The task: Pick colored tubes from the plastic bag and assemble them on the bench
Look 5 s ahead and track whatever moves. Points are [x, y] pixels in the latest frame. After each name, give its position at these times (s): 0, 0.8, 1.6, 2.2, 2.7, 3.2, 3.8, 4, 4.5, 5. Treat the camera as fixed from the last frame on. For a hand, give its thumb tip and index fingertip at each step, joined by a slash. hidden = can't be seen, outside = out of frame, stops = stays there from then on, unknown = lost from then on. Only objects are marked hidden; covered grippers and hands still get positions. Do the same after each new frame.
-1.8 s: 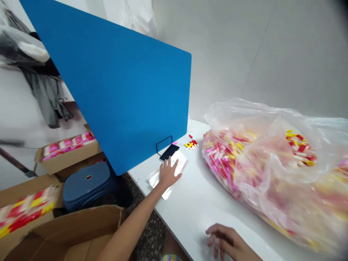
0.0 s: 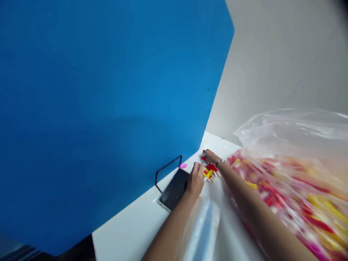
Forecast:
yellow and white tube: [209, 174] hidden [254, 218] [251, 226] outside outside outside hidden outside outside
left hand: [200, 170]/[205, 165] [220, 203]/[220, 209] [217, 201]/[214, 212] [220, 209]/[220, 204] [260, 234]/[259, 235] [289, 260]/outside outside [256, 228]/[262, 216] [236, 222]/[232, 213] [241, 229]/[239, 212]
right hand: [202, 152]/[204, 150] [213, 201]/[207, 191] [241, 204]/[243, 217] [248, 230]/[244, 221] [291, 242]/outside outside unknown

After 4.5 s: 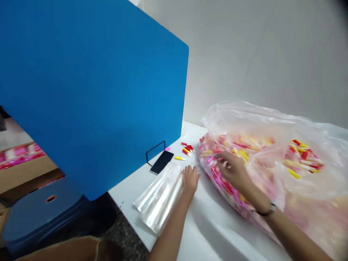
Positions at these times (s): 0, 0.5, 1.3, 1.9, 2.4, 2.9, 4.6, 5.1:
yellow and white tube: [180, 158] [178, 160] [219, 162] [220, 177] [228, 183] [325, 176] hidden hidden
yellow and white tube: [186, 152] [186, 152] [186, 152] [186, 152] [186, 152] [186, 152] hidden [199, 174]
left hand: [198, 175]/[196, 171] [200, 178]/[201, 170] [211, 176]/[210, 176] [218, 182]/[214, 181] [225, 187]/[219, 185] [197, 174]/[199, 164] [193, 171]/[198, 174] [191, 172]/[193, 172]
right hand: [220, 161]/[215, 159] [180, 161]/[177, 159] [217, 165]/[221, 159] [222, 172]/[228, 178] [227, 179]/[235, 187] [312, 176]/[312, 178] unknown

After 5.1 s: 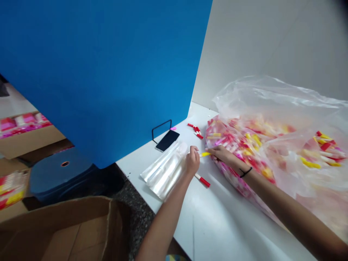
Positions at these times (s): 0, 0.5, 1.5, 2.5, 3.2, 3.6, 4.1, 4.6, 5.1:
red and white tube: [203, 181] [203, 181] [184, 193] [192, 203] [262, 165] [291, 148] [279, 140] [307, 151] [306, 159]
left hand: [196, 152]/[198, 152] [201, 152]/[202, 152] [176, 191]/[179, 190] [183, 195]/[184, 194] [192, 197]/[190, 188] [203, 185]/[207, 180] [202, 183]/[206, 178] [199, 180]/[202, 176] [212, 203]/[214, 202]

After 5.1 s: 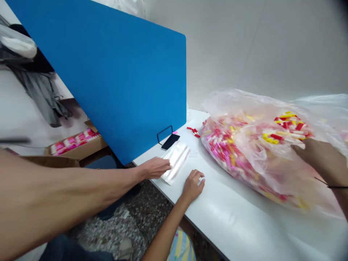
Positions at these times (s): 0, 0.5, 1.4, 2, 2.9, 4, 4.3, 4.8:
red and white tube: hidden hidden hidden [196, 155] [201, 170] hidden hidden hidden
left hand: [203, 180]/[204, 179] [193, 164]/[196, 154] [191, 165]/[196, 161] [193, 169]/[195, 170] [199, 174]/[200, 175] [195, 156]/[198, 152] [199, 156]/[197, 152] [187, 150]/[190, 153]

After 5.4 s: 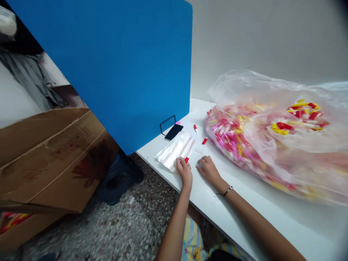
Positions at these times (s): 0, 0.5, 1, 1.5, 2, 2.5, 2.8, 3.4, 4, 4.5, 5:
red and white tube: [187, 159] [197, 164] [197, 167] [201, 171] [299, 126] hidden hidden hidden hidden hidden hidden
red and white tube: [204, 141] [204, 141] [204, 141] [204, 141] [204, 141] [201, 143] [199, 143] [200, 167] [209, 171] hidden hidden
left hand: [183, 157]/[185, 162] [190, 160]/[192, 163] [191, 163]/[192, 163] [194, 164]/[196, 165] [201, 155]/[203, 147] [201, 164]/[202, 167] [198, 169]/[199, 171] [203, 173]/[203, 177] [208, 176]/[206, 177] [207, 140]/[206, 135] [179, 154]/[173, 147]
right hand: [197, 166]/[197, 166] [210, 155]/[211, 157] [201, 166]/[204, 169] [207, 170]/[212, 175] [308, 135]/[314, 136] [210, 147]/[202, 147] [202, 143]/[201, 144] [205, 165]/[204, 163] [213, 170]/[218, 173] unknown

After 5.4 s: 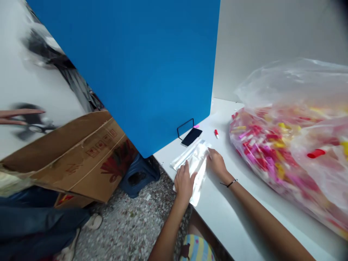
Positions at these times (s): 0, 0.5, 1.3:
clear plastic sleeve: [200, 170] [199, 177] [346, 232]
left hand: [195, 172]/[187, 161] [213, 184]/[198, 161] [306, 221]/[270, 159]
right hand: [210, 157]/[207, 149] [211, 160]/[218, 163] outside

